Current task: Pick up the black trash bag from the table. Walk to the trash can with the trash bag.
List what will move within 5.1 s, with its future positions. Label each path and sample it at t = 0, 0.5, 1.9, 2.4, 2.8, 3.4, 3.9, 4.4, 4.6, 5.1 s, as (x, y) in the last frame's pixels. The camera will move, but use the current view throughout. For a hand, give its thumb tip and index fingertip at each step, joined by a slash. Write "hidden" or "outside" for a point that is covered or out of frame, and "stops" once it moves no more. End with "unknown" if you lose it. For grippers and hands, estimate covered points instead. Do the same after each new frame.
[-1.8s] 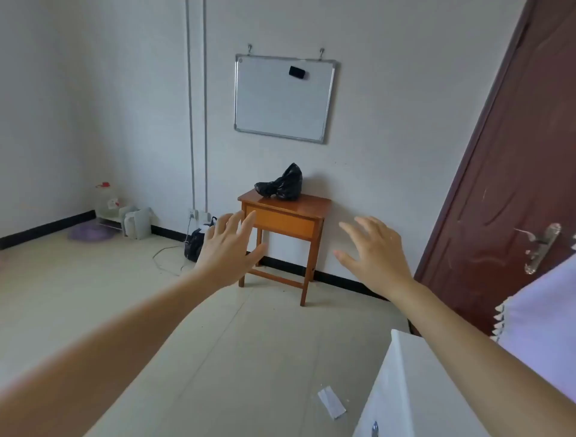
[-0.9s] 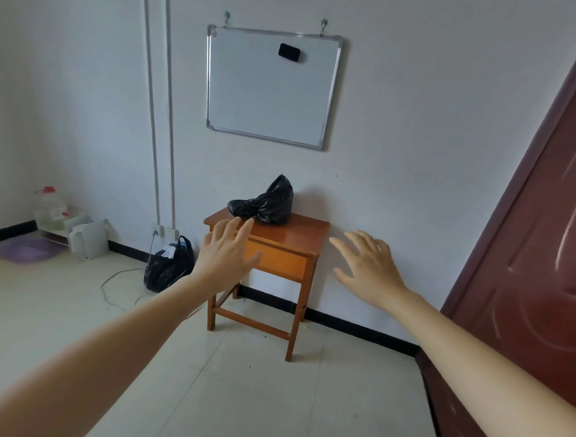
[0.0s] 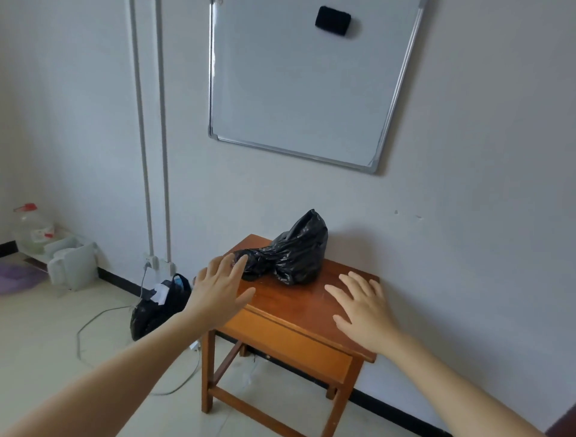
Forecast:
black plastic trash bag: (292, 252) (292, 252) (264, 254) (205, 295) (99, 383) outside outside outside outside outside
left hand: (258, 286)/(245, 251) (299, 236)/(284, 220) (244, 238)/(241, 239) (159, 284)/(164, 288) (6, 382)/(4, 400) outside outside outside outside outside
right hand: (336, 334)/(332, 299) (333, 242)/(329, 225) (274, 226)/(268, 220) (200, 247)/(199, 247) (96, 303)/(92, 302) outside outside outside outside outside

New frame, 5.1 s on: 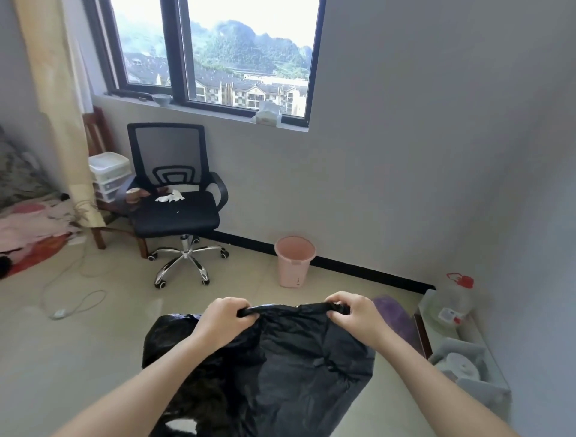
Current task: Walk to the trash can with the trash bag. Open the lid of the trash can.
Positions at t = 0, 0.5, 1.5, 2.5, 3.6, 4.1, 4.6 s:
black plastic trash bag: (270, 371) (267, 252) (277, 209) (283, 267) (284, 274) stops
left hand: (257, 314)/(251, 323) (259, 225)/(257, 231) (269, 202)/(269, 205) (279, 256)/(279, 258) (282, 257)/(276, 250) (282, 261)/(275, 251) (282, 264)/(276, 252)
right hand: (327, 313)/(323, 307) (309, 233)/(306, 230) (302, 203)/(300, 203) (304, 264)/(303, 264) (292, 262)/(290, 258) stops

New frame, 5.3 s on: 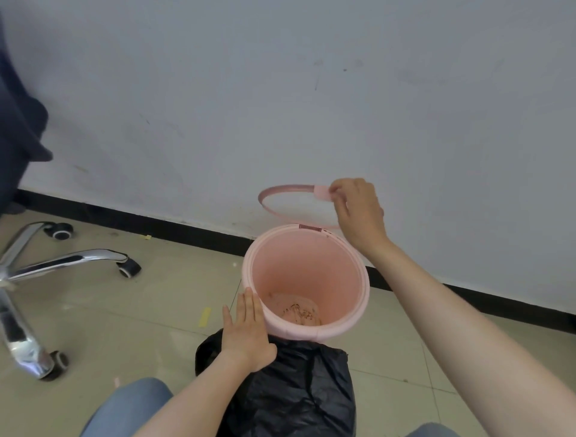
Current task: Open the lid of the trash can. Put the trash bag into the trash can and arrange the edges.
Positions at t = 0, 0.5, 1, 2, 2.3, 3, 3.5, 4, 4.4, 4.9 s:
black plastic trash bag: (284, 389) (284, 389) (284, 389) (274, 426) (279, 428) (428, 418) (387, 334) (317, 327) (306, 333) (308, 331)
pink trash can ring lid: (306, 207) (320, 177) stops
left hand: (268, 339)/(252, 291) (266, 340)/(253, 292) (269, 339)/(254, 291) (277, 434)/(282, 426) (287, 412)/(291, 407) (445, 387)/(439, 373) (396, 273)/(372, 238) (327, 311)/(299, 278) (290, 288)/(263, 263) (272, 275)/(274, 266)
right hand: (340, 192)/(330, 188) (324, 169)/(327, 145) (343, 263)/(337, 247) outside/(306, 413) outside/(314, 397) (480, 352)/(472, 348) (391, 237)/(381, 229) (377, 280)/(384, 262) (319, 290)/(328, 262) (339, 294)/(339, 275)

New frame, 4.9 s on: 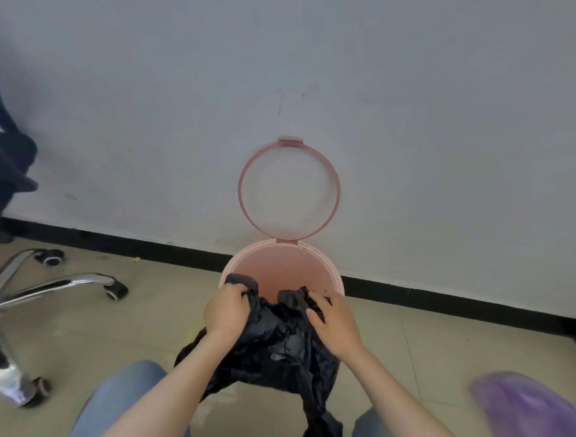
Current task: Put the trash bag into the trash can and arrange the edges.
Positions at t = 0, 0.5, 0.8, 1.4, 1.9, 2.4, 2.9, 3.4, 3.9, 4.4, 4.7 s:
black plastic trash bag: (275, 342) (278, 340) (273, 328) (261, 308) (268, 307) (266, 283) (276, 298) (266, 297) (277, 289) (276, 302) (273, 310)
left hand: (241, 289)/(245, 281) (273, 311)/(262, 292) (250, 288)/(216, 269) (259, 239)/(262, 231) (250, 287)/(221, 262) (238, 239)/(231, 222) (250, 276)/(224, 248) (231, 270)/(229, 256) (255, 265)/(253, 246) (225, 361)/(242, 347) (266, 366)/(252, 355)
right hand: (307, 305)/(309, 286) (313, 331)/(322, 309) (300, 274)/(298, 271) (277, 305)/(294, 276) (313, 262)/(308, 247) (268, 316)/(272, 290) (319, 316)/(304, 311) (284, 325)/(266, 309) (325, 326)/(322, 318) (330, 333)/(329, 341) (344, 343)/(324, 331)

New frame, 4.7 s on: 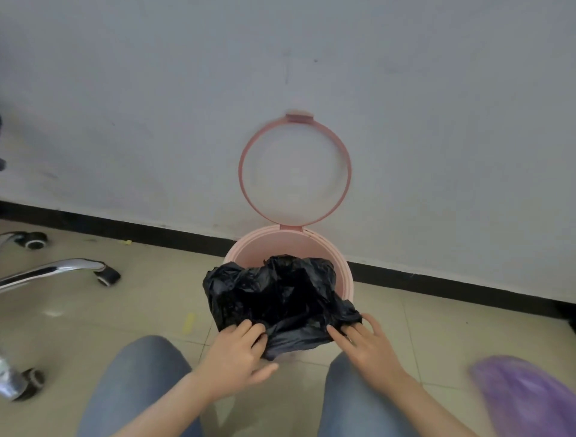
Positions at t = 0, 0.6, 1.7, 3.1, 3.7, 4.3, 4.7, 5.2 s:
black plastic trash bag: (281, 305) (297, 307) (295, 301) (285, 297) (290, 299) (273, 335) (272, 334) (268, 344)
left hand: (274, 364)/(259, 351) (281, 379)/(290, 342) (288, 327)/(286, 311) (193, 272)/(198, 258) (236, 292)/(223, 269) (200, 297)/(196, 293) (203, 290)/(199, 292) (192, 291)/(194, 300)
right hand: (356, 339)/(334, 325) (356, 318)/(357, 288) (342, 295)/(340, 297) (309, 292)/(309, 287) (329, 266)/(334, 249) (324, 268)/(320, 264) (321, 270)/(321, 283) (315, 279)/(319, 270)

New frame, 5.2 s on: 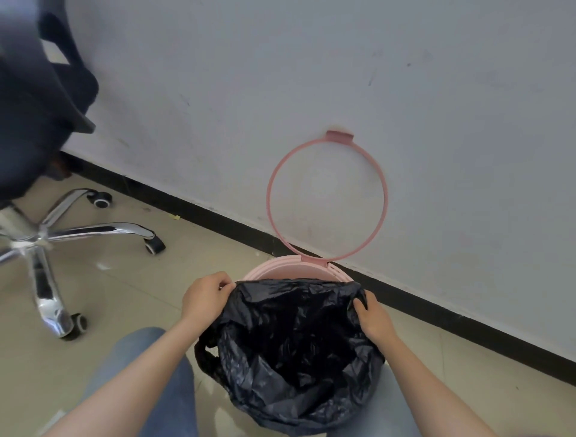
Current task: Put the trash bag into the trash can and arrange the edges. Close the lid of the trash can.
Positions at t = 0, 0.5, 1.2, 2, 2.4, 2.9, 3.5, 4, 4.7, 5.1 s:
black plastic trash bag: (295, 353) (289, 342) (295, 339) (291, 343) (302, 344) (303, 342) (304, 344) stops
pink trash can ring lid: (328, 198) (328, 198) (328, 198) (328, 198) (328, 198) (328, 198) (328, 198) (328, 198) (333, 197) (319, 301)
left hand: (231, 280)/(231, 289) (237, 254)/(235, 258) (278, 276)/(269, 257) (255, 273)/(246, 247) (254, 302)/(237, 278) (247, 296)/(240, 278) (250, 300)/(234, 278) (250, 299)/(234, 278) (248, 300)/(236, 279) (241, 301)/(242, 290)
right hand: (355, 297)/(360, 288) (354, 300)/(359, 290) (341, 294)/(343, 270) (345, 297)/(345, 293) (322, 382)/(337, 363) (233, 362)/(237, 356) (305, 379)/(309, 365) (369, 213)/(368, 204) (392, 215)/(388, 215) (401, 265)/(361, 276)

